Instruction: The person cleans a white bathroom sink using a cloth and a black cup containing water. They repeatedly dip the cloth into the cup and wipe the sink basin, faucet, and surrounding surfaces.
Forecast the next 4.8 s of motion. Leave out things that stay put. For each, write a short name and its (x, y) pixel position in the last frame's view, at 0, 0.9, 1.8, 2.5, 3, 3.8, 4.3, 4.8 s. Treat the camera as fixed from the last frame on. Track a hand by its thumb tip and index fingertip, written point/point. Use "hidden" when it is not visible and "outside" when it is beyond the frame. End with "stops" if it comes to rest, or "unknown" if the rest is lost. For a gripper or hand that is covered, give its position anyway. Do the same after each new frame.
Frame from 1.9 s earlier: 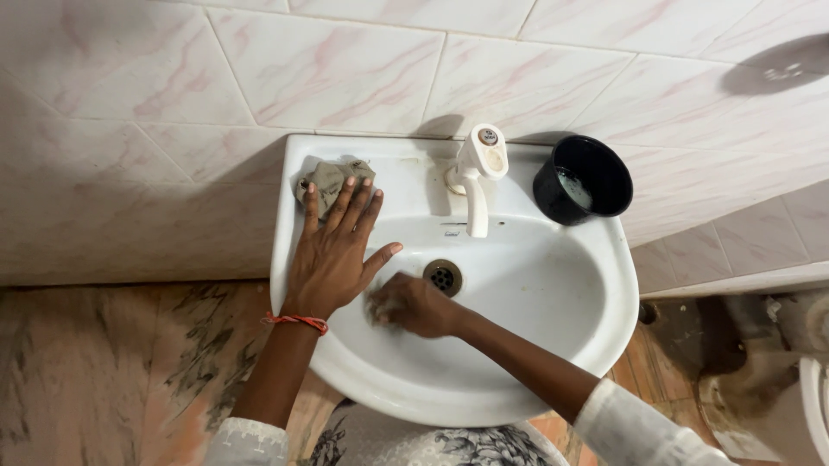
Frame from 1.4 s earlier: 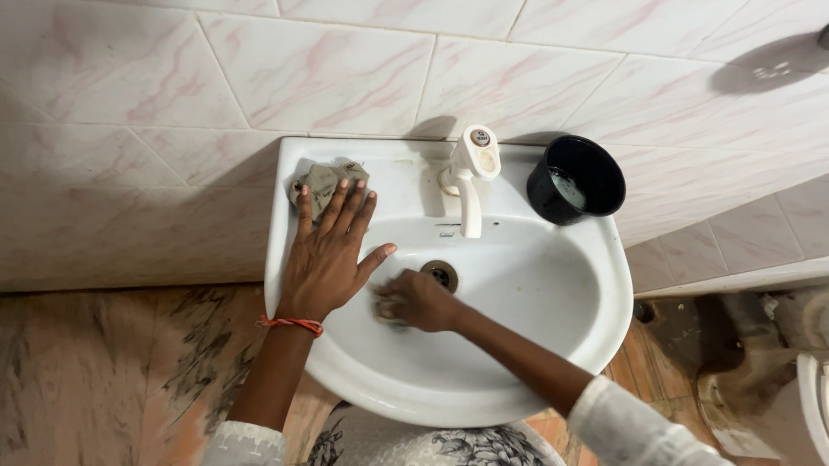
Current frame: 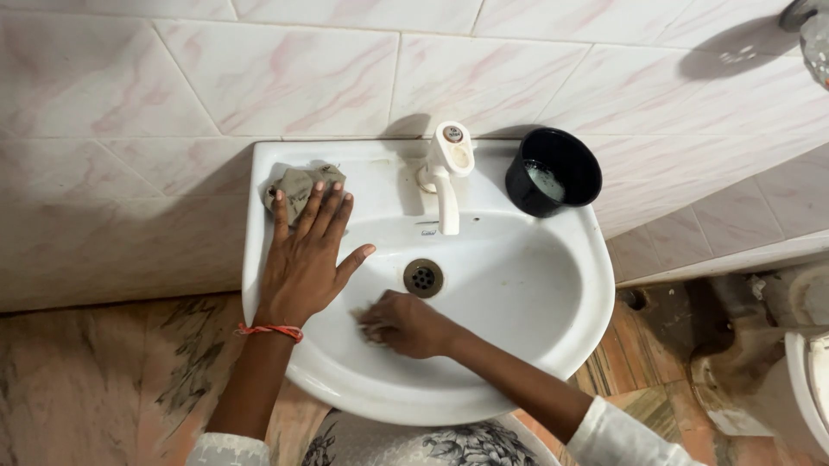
small wet grey-beige scrubbing rag: (369, 324) (367, 335) (392, 326) (378, 313) (399, 315) (445, 344) (426, 352) (402, 361)
right hand: (375, 337)/(363, 327) (376, 345)/(355, 334) (401, 343)/(395, 336) (388, 330)/(383, 321) (403, 329)/(400, 328) (440, 347)/(452, 347) (507, 302)/(503, 288) (400, 372)/(395, 366)

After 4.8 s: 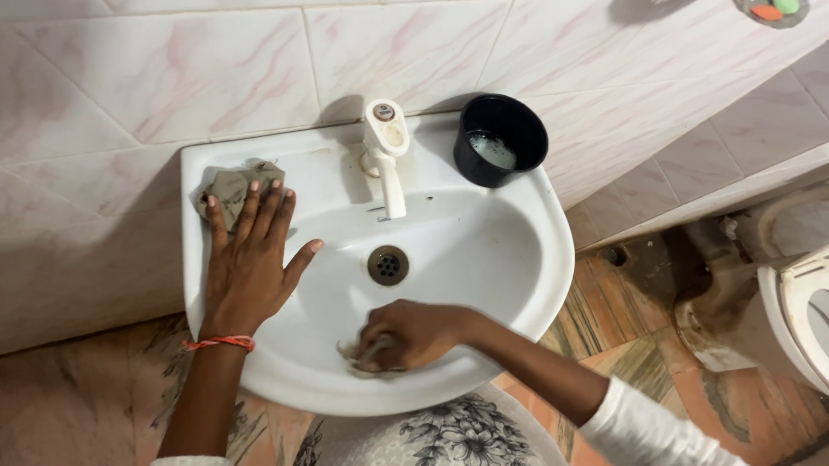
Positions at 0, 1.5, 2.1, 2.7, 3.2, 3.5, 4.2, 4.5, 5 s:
small wet grey-beige scrubbing rag: (370, 356) (411, 355) (336, 358) (302, 333) (292, 339) (266, 306) (266, 309) (278, 319) (280, 307)
left hand: (319, 243)/(288, 191) (323, 243)/(293, 193) (323, 245)/(292, 195) (292, 231)/(287, 192) (249, 248)/(232, 203) (216, 240)/(224, 205) (235, 242)/(226, 205) (235, 243)/(227, 204) (250, 247)/(227, 200)
right hand: (368, 368)/(365, 363) (415, 371)/(407, 364) (340, 378)/(331, 367) (301, 351)/(293, 333) (301, 355)/(284, 341) (272, 332)/(258, 305) (271, 314)/(258, 294) (288, 332)/(276, 318) (294, 324)/(278, 307)

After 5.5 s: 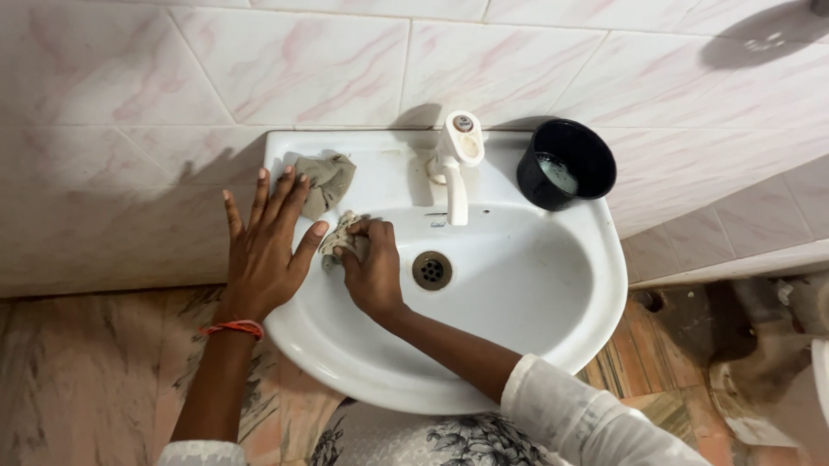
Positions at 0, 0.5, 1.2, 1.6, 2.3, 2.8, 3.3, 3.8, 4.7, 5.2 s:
small wet grey-beige scrubbing rag: (341, 238) (333, 257) (341, 274) (349, 309) (363, 306) (380, 342) (369, 344) (341, 332) (354, 325) (386, 255)
right hand: (339, 251)/(350, 230) (339, 274)/(335, 253) (350, 289)/(341, 267) (366, 320)/(349, 304) (368, 317)/(356, 304) (382, 345)/(366, 335) (375, 341)/(358, 333) (348, 335)/(336, 322) (352, 333)/(352, 324) (394, 273)/(377, 252)

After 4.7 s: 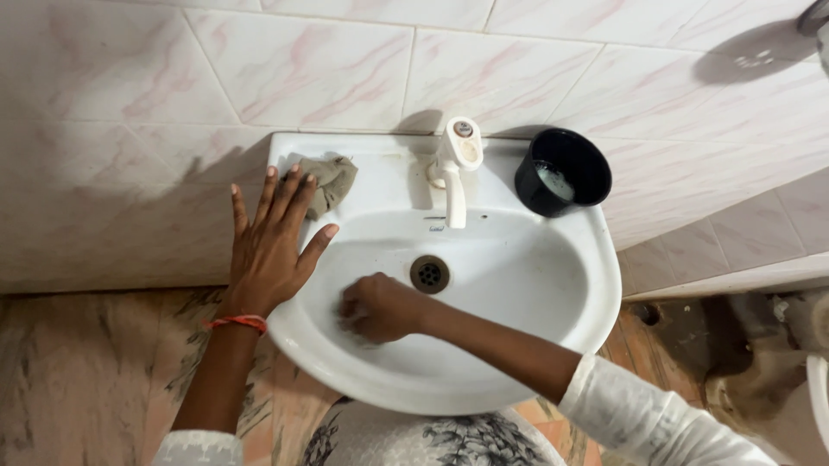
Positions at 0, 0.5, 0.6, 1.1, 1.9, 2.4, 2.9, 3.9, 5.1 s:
small wet grey-beige scrubbing rag: (352, 321) (385, 254) (387, 270) (367, 257) (380, 267) hidden hidden hidden (475, 343)
left hand: (335, 226)/(311, 176) (333, 226)/(310, 178) (335, 226)/(311, 177) (335, 227)/(312, 176) (338, 230)/(313, 175) (391, 253)/(381, 196) (402, 248)/(402, 186) (404, 254)/(400, 186) unknown
right hand: (350, 329)/(351, 321) (393, 272)/(376, 251) (396, 289)/(389, 274) (376, 274)/(361, 257) (388, 285)/(376, 265) (487, 278)/(483, 264) (493, 266)/(492, 260) (537, 265)/(535, 249) (474, 348)/(474, 340)

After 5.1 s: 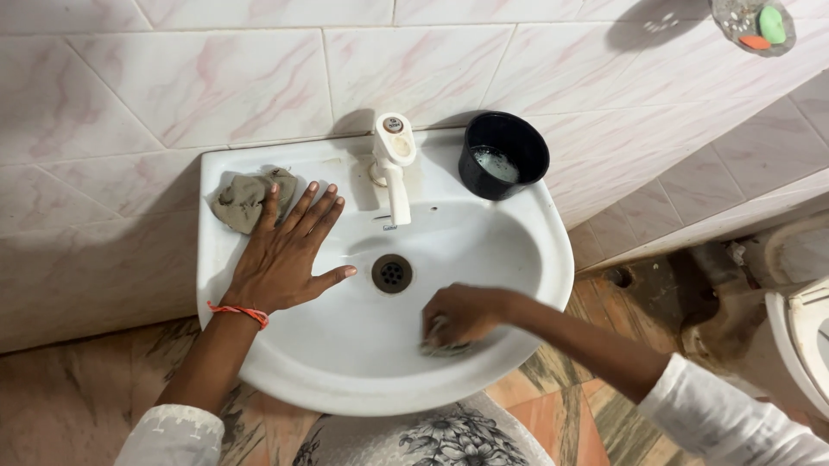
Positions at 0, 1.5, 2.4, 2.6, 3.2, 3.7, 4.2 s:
small wet grey-beige scrubbing rag: (440, 339) (501, 135) (507, 168) (500, 252) (481, 244) (468, 239) hidden
right hand: (438, 344)/(440, 337) (499, 131)/(501, 123) (506, 154)/(490, 146) (491, 257)/(489, 243) (477, 262)/(475, 253) (487, 256)/(482, 249) (496, 265)/(495, 262)

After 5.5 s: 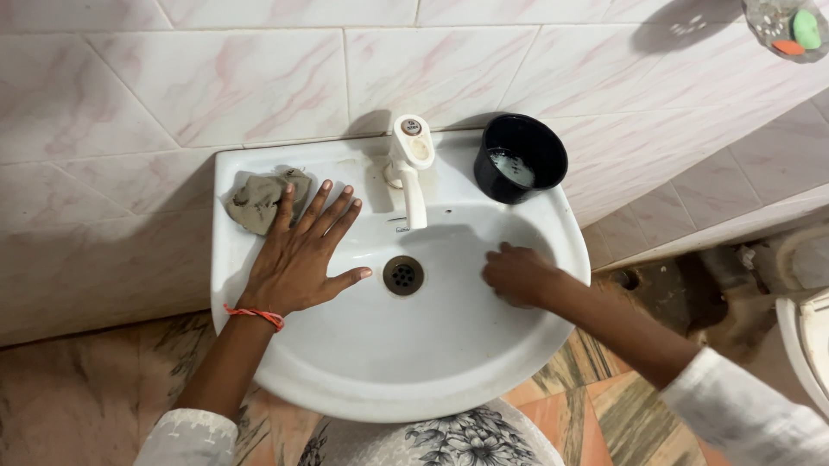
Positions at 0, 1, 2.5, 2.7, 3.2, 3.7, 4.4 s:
small wet grey-beige scrubbing rag: hidden (491, 339) (437, 344) (403, 353) (459, 344) (362, 355) (352, 359)
left hand: (371, 274)/(356, 200) (374, 270)/(359, 197) (303, 272)/(265, 210) stops
right hand: (496, 295)/(496, 289) (491, 348)/(497, 346) (440, 345)/(427, 348) (395, 357)/(388, 356) (465, 338)/(467, 347) (367, 362)/(349, 359) (366, 364)/(343, 363)

